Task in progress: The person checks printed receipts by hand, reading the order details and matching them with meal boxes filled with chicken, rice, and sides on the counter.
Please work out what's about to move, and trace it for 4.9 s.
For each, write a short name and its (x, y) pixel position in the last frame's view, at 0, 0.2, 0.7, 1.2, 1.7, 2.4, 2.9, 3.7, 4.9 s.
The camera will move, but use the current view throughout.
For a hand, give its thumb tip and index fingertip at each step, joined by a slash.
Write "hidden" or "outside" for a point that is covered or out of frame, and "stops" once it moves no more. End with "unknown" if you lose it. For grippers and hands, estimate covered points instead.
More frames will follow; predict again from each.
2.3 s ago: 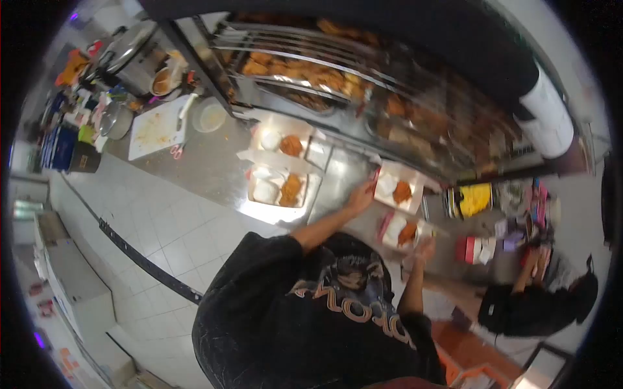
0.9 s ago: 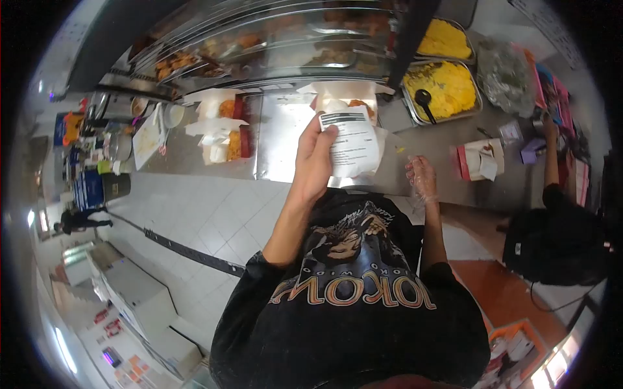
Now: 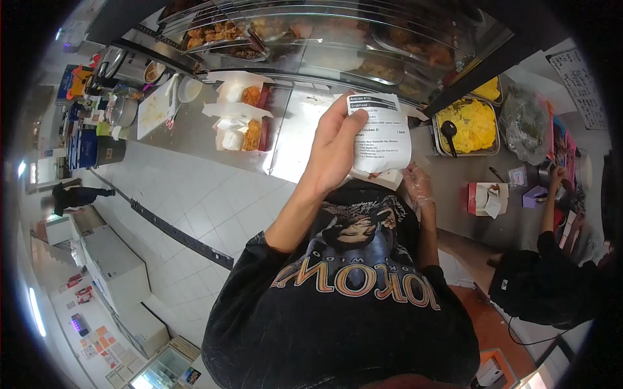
printed order receipt: (380, 133) (375, 125) (368, 119) (359, 118) (359, 114) (356, 115) (354, 114) (340, 106) (314, 127)
clear plastic glove: (419, 187) (419, 184) (421, 190) (418, 192) (418, 189) (419, 192) (420, 194) (418, 192) (404, 184)
left hand: (364, 115)/(377, 107) (361, 106)/(374, 99) (350, 100)/(364, 96) (343, 100)/(356, 95) (343, 99)/(355, 93) (338, 98)/(351, 94) (335, 97)/(349, 93) (319, 88)/(332, 78) (297, 117)/(301, 105)

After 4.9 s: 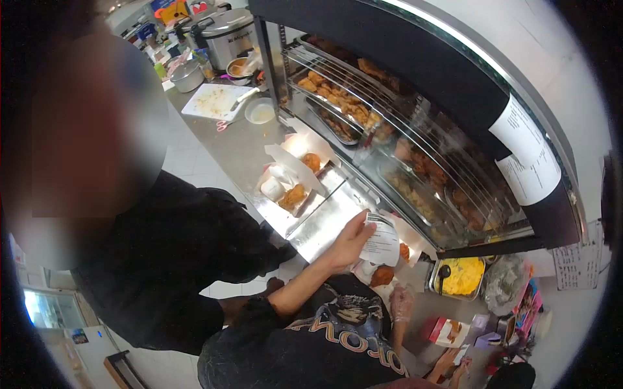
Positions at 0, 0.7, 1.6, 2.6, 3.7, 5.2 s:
printed order receipt: (382, 240) hidden (393, 239) (367, 225) (417, 280) (414, 271)
clear plastic glove: (401, 303) (397, 314) (382, 261) (403, 249) stops
left hand: (374, 226)/(379, 217) (386, 302)/(390, 292) (359, 233)/(355, 233) (354, 234)/(364, 215) (404, 290)/(419, 280) (403, 268)/(403, 267)
right hand: (399, 287)/(396, 293) (384, 298)/(372, 305) (430, 341)/(441, 304) (424, 258)/(414, 240) (424, 290)/(421, 288) (420, 281)/(418, 281)

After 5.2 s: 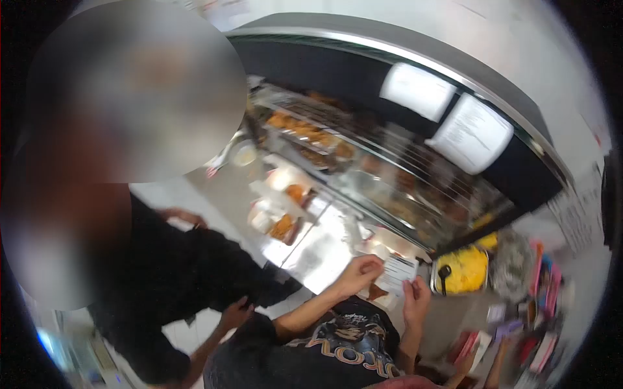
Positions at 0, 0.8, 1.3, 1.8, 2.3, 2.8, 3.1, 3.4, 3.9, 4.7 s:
printed order receipt: (398, 273) (415, 275) (391, 269) (407, 282) (373, 269) (352, 268) (356, 277) (372, 273) (369, 272) (378, 276)
left hand: (383, 271)/(384, 270) (297, 317)/(293, 318) (373, 263)/(382, 261) (413, 270)/(422, 276) (373, 258)/(388, 265) (359, 262)/(368, 259) (360, 279)/(366, 275) (362, 283)/(364, 270) (362, 280)/(366, 269) (300, 331)/(288, 315)
right hand: (406, 281)/(404, 282) (426, 281)/(425, 279) (402, 283)/(401, 281) (411, 298)/(410, 297) (420, 262)/(432, 213) (360, 234)/(354, 214) (361, 267)/(362, 261) (382, 267)/(384, 267) (380, 270)/(383, 270) (385, 279)/(386, 278)

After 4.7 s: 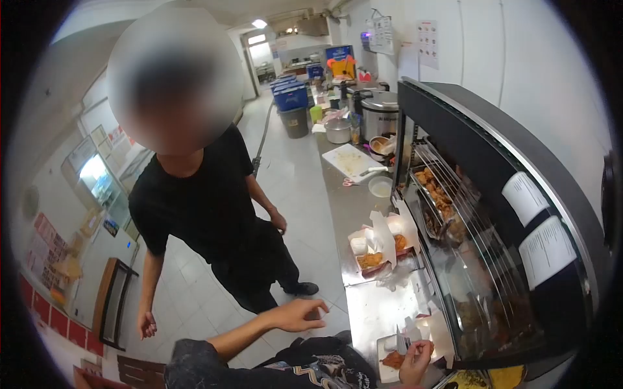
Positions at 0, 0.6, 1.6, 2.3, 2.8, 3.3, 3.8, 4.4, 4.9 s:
printed order receipt: (409, 340) (411, 351) (346, 380) outside (424, 384) (406, 352) (385, 316) (369, 304) (391, 307)
left hand: (324, 327)/(326, 312) (379, 357)/(391, 339) (319, 374)/(335, 362) outside (421, 383)/(423, 378) (404, 348)/(402, 345) (379, 313)/(386, 309) (371, 291)/(384, 297) (397, 294)/(410, 295)
right hand: (412, 346)/(413, 347) (415, 355)/(422, 347) (369, 381)/(373, 379) outside outside (409, 363)/(408, 358) (388, 324)/(387, 319) (374, 312)/(371, 313) (391, 335)/(388, 338)

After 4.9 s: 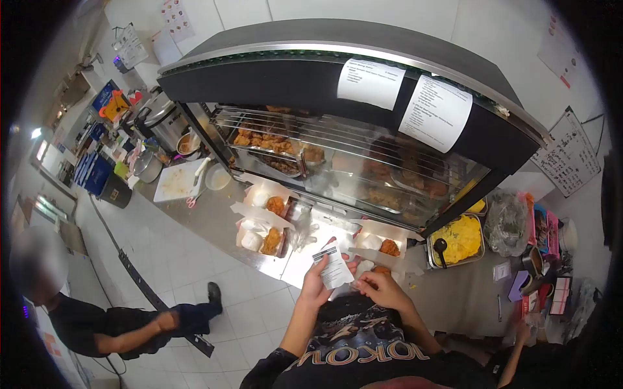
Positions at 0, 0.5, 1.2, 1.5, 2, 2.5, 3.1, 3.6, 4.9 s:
printed order receipt: (333, 266) (358, 257) (340, 213) (330, 187) (297, 178) (265, 175) (215, 172) (212, 175) (208, 190)
left hand: (324, 256)/(334, 242) (345, 244)/(365, 241) (314, 188)/(345, 175) (272, 156)/(343, 134) (231, 151)/(309, 122) (212, 151)/(267, 121) (177, 165)/(208, 137) (169, 169)/(208, 136) (169, 169)/(200, 143)
right hand: (359, 282)/(360, 285) (356, 291)/(352, 276) (357, 299)/(350, 270) (363, 296)/(356, 274) (351, 296)/(344, 278) (336, 298)/(329, 282) (313, 300)/(306, 285) (317, 302)/(311, 286) (318, 294)/(312, 280)

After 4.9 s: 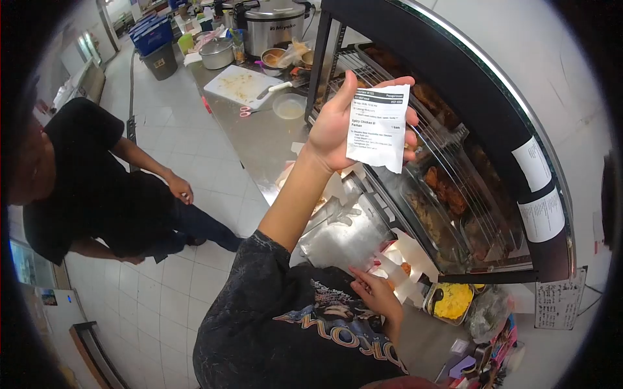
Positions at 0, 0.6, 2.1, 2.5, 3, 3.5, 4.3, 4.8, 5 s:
printed order receipt: (378, 127) (374, 130) (371, 127) (348, 129) (368, 132) (396, 169) (409, 169) (405, 192) (412, 195)
sliding glass door of the food warmer: (453, 204) (456, 206) (410, 146) (389, 122) (392, 108) stops
left hand: (345, 69)/(411, 80) (338, 67)/(411, 78) (338, 61)/(406, 75) (317, 65)/(389, 75) (335, 67)/(404, 80) (379, 112)/(426, 125) (380, 176)/(378, 181) (384, 181)/(380, 185) (390, 186)/(387, 188)
right hand: (355, 284)/(354, 267) (404, 172)/(412, 160) (368, 131)/(373, 128) (358, 122)/(364, 118) (354, 195)/(354, 191) (399, 214)/(393, 208) (412, 200)/(403, 194) (425, 209)/(402, 202) (427, 214)/(407, 207)

